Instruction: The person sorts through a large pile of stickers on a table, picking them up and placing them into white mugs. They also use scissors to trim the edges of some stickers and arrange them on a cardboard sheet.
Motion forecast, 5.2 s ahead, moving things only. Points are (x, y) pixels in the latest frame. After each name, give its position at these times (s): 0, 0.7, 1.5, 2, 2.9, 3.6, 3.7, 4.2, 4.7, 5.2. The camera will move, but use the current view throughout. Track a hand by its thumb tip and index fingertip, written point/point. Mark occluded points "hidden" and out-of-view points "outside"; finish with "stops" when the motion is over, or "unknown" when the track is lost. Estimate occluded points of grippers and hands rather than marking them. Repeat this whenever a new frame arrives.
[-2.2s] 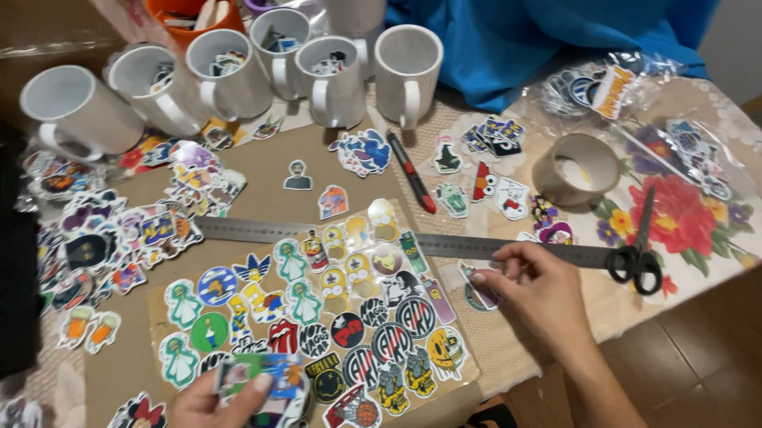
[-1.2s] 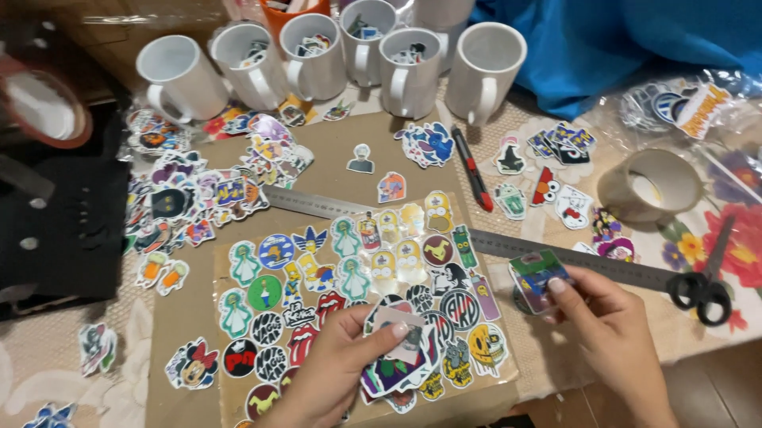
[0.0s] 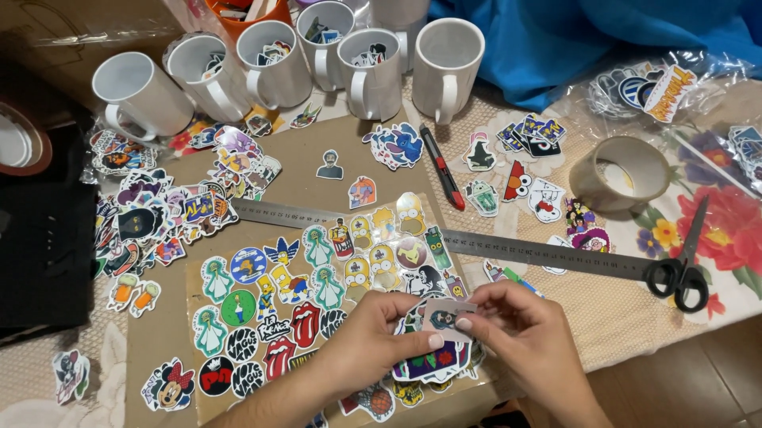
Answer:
stack of assorted stickers: (433, 351) (440, 353) (436, 347) (431, 350) (380, 344) (263, 392) (232, 425) outside (212, 381) (218, 373)
pale pink square sticker: (448, 319) (455, 309) (542, 289) hidden hidden hidden hidden hidden hidden hidden
orange, black and white sticker: hidden hidden hidden (502, 300) (516, 278) stops
Bugs Bunny sticker: hidden hidden hidden hidden hidden (245, 370) (206, 379) (153, 380) (125, 370) (125, 370)
purple and green Joker sticker: (431, 358) (438, 360) (433, 355) (425, 358) (369, 350) (229, 411) outside outside (198, 384) (340, 308)
left hand: (445, 338)/(451, 328) (454, 344)/(455, 330) (452, 337)/(458, 324) (439, 339)/(452, 320) (384, 327)/(396, 307) (261, 378)/(267, 351) (230, 406)/(238, 379) (193, 420)/(193, 389) (216, 381)/(225, 348) (215, 372)/(224, 343)
right hand: (460, 325)/(468, 309) (454, 316)/(459, 304) (470, 327)/(473, 311) (504, 280)/(498, 269) (419, 316)/(422, 297) (280, 331)/(289, 334) (252, 330)/(263, 334) (203, 346)/(198, 322) (249, 358)/(251, 342) (375, 296)/(373, 295)

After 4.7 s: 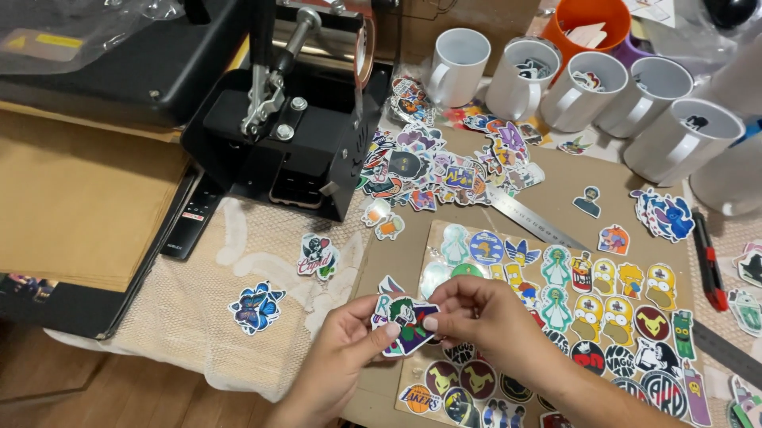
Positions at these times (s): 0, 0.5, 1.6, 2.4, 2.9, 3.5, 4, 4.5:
stack of assorted stickers: (391, 326) (381, 319) (461, 342) (493, 353) (499, 343) (501, 352) (462, 330) (400, 288)
purple and green Joker sticker: (408, 325) (543, 332) (751, 400) stops
teal Rick and Morty sticker: hidden (389, 319) (476, 343) (514, 353) (533, 335) (528, 345) (576, 335) (605, 212)
purple and white sticker: hidden hidden hidden hidden hidden hidden (483, 319) (416, 276)
left hand: (400, 328)/(406, 304) (384, 318)/(390, 297) (472, 338)/(474, 330) (502, 347)/(508, 329) (493, 359)/(496, 323) (505, 349)/(516, 349) (460, 327)/(468, 326) (398, 287)/(406, 284)
right hand: (425, 324)/(429, 311) (564, 336)/(556, 333) (588, 374)/(602, 350) (533, 369)/(530, 362) (549, 357)/(554, 332) (539, 363)/(533, 337) (594, 350)/(593, 323) (629, 223)/(626, 206)

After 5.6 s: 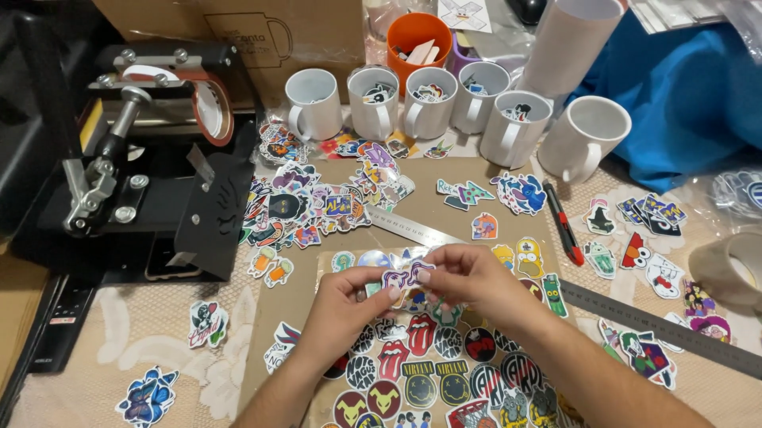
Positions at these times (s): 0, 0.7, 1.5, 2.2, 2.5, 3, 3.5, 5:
stack of assorted stickers: (391, 287) (379, 282) (353, 264) (397, 277) (404, 273) (408, 275) (405, 277) (393, 264)
purple and white sticker: (407, 277) (469, 286) outside (467, 186) (463, 179) stops
round grey sticker: hidden hidden hidden hidden hidden (399, 267) (399, 269) (450, 226)
left hand: (400, 293)/(403, 275) (381, 285)/(389, 272) (359, 274)/(340, 248) (403, 279)/(398, 279) (409, 281)/(405, 276) (404, 271)/(409, 266) (403, 270)/(402, 262) (396, 266)/(407, 264)
right hand: (420, 277)/(420, 275) (496, 272)/(489, 257) outside (477, 175)/(482, 180) (420, 265)/(420, 249) (431, 266)/(422, 258) (424, 285)/(423, 272) (462, 228)/(456, 220)

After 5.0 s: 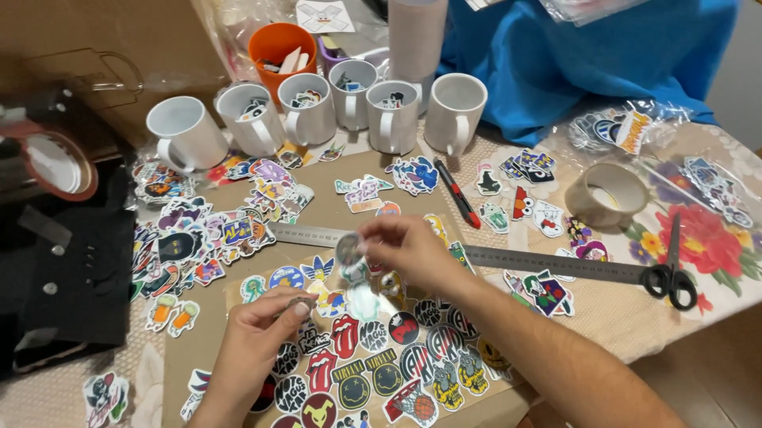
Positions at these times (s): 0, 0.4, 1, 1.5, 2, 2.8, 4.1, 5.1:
round grey sticker: (350, 250) (344, 236) (335, 215) stops
small green and white sticker: (302, 304) (279, 296) (475, 206) (457, 220) (438, 236) (438, 236) (438, 236) hidden
purple cartoon character sticker: (270, 172) (270, 172) (270, 172) (270, 172) (263, 174) (260, 148) (138, 361) (221, 363)
white and red cartoon sticker: hidden hidden hidden hidden hidden hidden (66, 400) outside
left hand: (306, 306)/(318, 299) (292, 297)/(303, 295) (295, 299)/(308, 292) (319, 308)/(332, 303) (319, 309)/(331, 303) (271, 285)/(261, 259) (130, 378)/(146, 376) (156, 425)/(168, 381)
right hand: (361, 249)/(354, 242) (322, 253)/(323, 235) (477, 199)/(473, 187) (376, 215)/(378, 195) (269, 196)/(292, 167) (263, 169)/(274, 153) (252, 338)/(245, 326) (236, 351)/(234, 331)

